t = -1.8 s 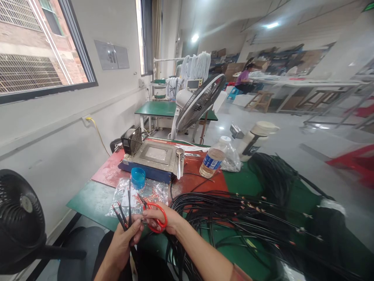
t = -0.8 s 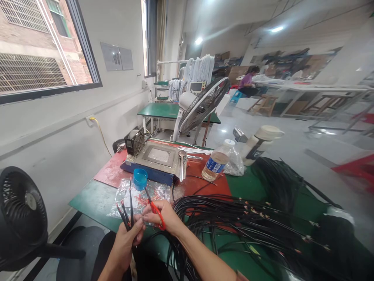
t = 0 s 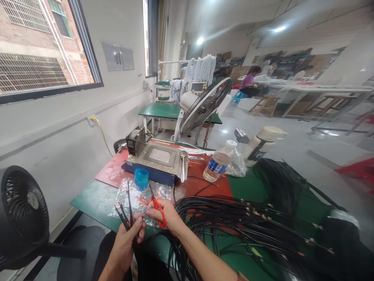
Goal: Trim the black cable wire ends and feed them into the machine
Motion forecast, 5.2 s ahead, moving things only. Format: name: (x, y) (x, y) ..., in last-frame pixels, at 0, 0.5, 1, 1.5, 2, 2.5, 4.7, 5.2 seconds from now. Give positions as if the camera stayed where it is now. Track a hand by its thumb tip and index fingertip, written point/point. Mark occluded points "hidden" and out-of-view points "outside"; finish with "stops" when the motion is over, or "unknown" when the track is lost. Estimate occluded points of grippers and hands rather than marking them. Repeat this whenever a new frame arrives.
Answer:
red-handled scissors: (157, 207) (138, 235) (157, 189) (149, 176) (148, 176) (166, 149) (169, 149) (172, 149)
small bunch of black cables: (128, 223) (123, 226) (118, 219) (122, 215) stops
black cable with stripped end: (146, 219) (135, 226) (156, 208) (151, 196) (151, 199) (168, 172) (172, 173) (173, 174)
left hand: (143, 216)/(146, 224) (136, 214)/(138, 213) (125, 210)/(131, 208) (130, 209)/(133, 207) (130, 208)/(133, 207) stops
right hand: (145, 211)/(148, 214) (137, 233)/(132, 231) (146, 187)/(147, 190) (144, 173)/(150, 181) (146, 174)/(150, 180) (164, 148)/(168, 153) (167, 149)/(170, 153) (168, 148)/(172, 153)

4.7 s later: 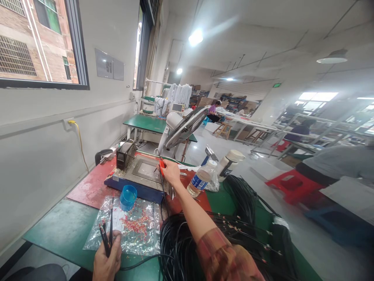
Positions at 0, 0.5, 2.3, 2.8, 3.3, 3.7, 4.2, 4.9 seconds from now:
red-handled scissors: (161, 165) (164, 165) (158, 176) (138, 199) (160, 199) (214, 217) (179, 251) (145, 260)
small bunch of black cables: (108, 245) (108, 246) hidden (107, 246) (106, 247) (105, 248) (101, 253) (91, 267)
black cable with stripped end: (163, 190) (164, 191) (157, 203) (133, 226) (151, 224) (202, 207) hidden hidden
black cable with stripped end: hidden hidden hidden hidden hidden hidden (152, 261) (126, 253)
right hand: (158, 165)/(161, 169) (161, 164)/(163, 170) (151, 173)/(150, 174) (137, 196)/(140, 204) (148, 196)/(146, 194) (205, 209)/(204, 210) (168, 244)/(167, 245) (130, 265)/(138, 269)

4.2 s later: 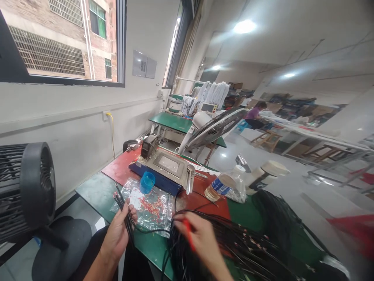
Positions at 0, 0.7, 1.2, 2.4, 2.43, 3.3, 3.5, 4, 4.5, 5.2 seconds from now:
red-handled scissors: (188, 232) (157, 230) (167, 222) (163, 234) (163, 234) (171, 226) stops
small bunch of black cables: (125, 212) (118, 218) (133, 217) (133, 218) (133, 218) (142, 223) (143, 224) (143, 223) (144, 225) (145, 226)
black cable with stripped end: (164, 231) (143, 219) (152, 234) (154, 220) (153, 220) (159, 226) stops
left hand: (129, 206)/(129, 199) (130, 206)/(130, 203) (147, 211)/(148, 220) (149, 214)/(145, 215) (149, 214)/(145, 215) (159, 222)/(156, 221) (162, 226)/(158, 226) (160, 222)/(157, 231) (159, 223)/(157, 232) (161, 226)/(159, 233)
right hand: (179, 223)/(178, 224) (145, 228)/(150, 235) (158, 216)/(153, 218) (153, 232)/(168, 237) (153, 232)/(168, 237) (163, 216)/(160, 230) (162, 218)/(160, 231) (163, 216)/(160, 231) (163, 218)/(161, 233) (163, 219)/(161, 234)

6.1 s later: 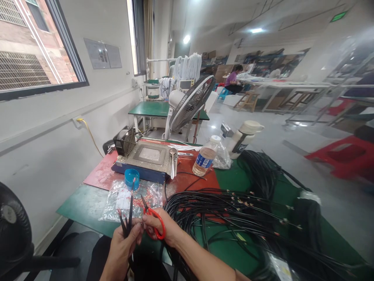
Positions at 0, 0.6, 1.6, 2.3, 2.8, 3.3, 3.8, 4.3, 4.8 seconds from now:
red-handled scissors: (154, 219) (153, 222) (155, 217) (155, 217) (137, 239) (120, 246) (139, 177) (139, 177) (146, 163)
small bunch of black cables: (126, 229) (123, 228) (125, 228) (125, 229) (110, 230) (107, 224) (105, 219) (108, 217) (108, 215)
black cable with stripped end: (143, 226) (140, 225) (142, 221) (142, 224) (127, 234) (116, 233) (144, 202) (143, 201) (151, 187)
left hand: (142, 223)/(144, 227) (138, 221)/(139, 224) (138, 221)/(139, 214) (139, 223)/(139, 215) (124, 220)/(125, 214) unknown
right hand: (142, 215)/(146, 228) (139, 220)/(144, 229) (144, 212)/(143, 220) (142, 216)/(145, 223) (137, 235)/(129, 232) (118, 244)/(121, 240) (132, 173)/(139, 179) (136, 175)/(140, 179) (140, 159)/(146, 166)

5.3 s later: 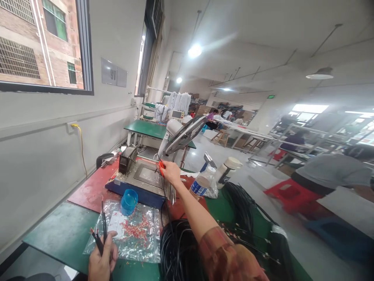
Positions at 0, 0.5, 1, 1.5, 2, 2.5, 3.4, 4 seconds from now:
red-handled scissors: (161, 167) (159, 168) (159, 167) (160, 167) (159, 168) (159, 168) (162, 170) (157, 186)
black cable with stripped end: (164, 193) (163, 193) (162, 194) (163, 194) (162, 193) (162, 193) (163, 196) (150, 217)
right hand: (158, 166)/(161, 169) (157, 167)/(160, 169) (157, 167)/(159, 170) (158, 167)/(160, 170) (156, 168)/(159, 171) (157, 168)/(159, 171) (159, 168)/(161, 172) (151, 182)/(149, 184)

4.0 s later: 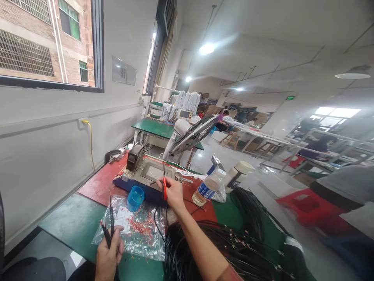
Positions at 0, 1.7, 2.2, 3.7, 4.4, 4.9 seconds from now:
red-handled scissors: (165, 185) (212, 256) outside (150, 264) (150, 255) (148, 255)
small bunch of black cables: (109, 237) hidden (117, 262) (112, 259) (110, 249) (110, 249)
black cable with stripped end: hidden hidden (141, 263) (132, 251) (130, 244) (130, 244)
right hand: (158, 180)/(156, 182) (200, 245)/(197, 238) (156, 278)/(145, 266) (138, 258)/(139, 263) (133, 252)/(137, 258) (134, 251)/(134, 256)

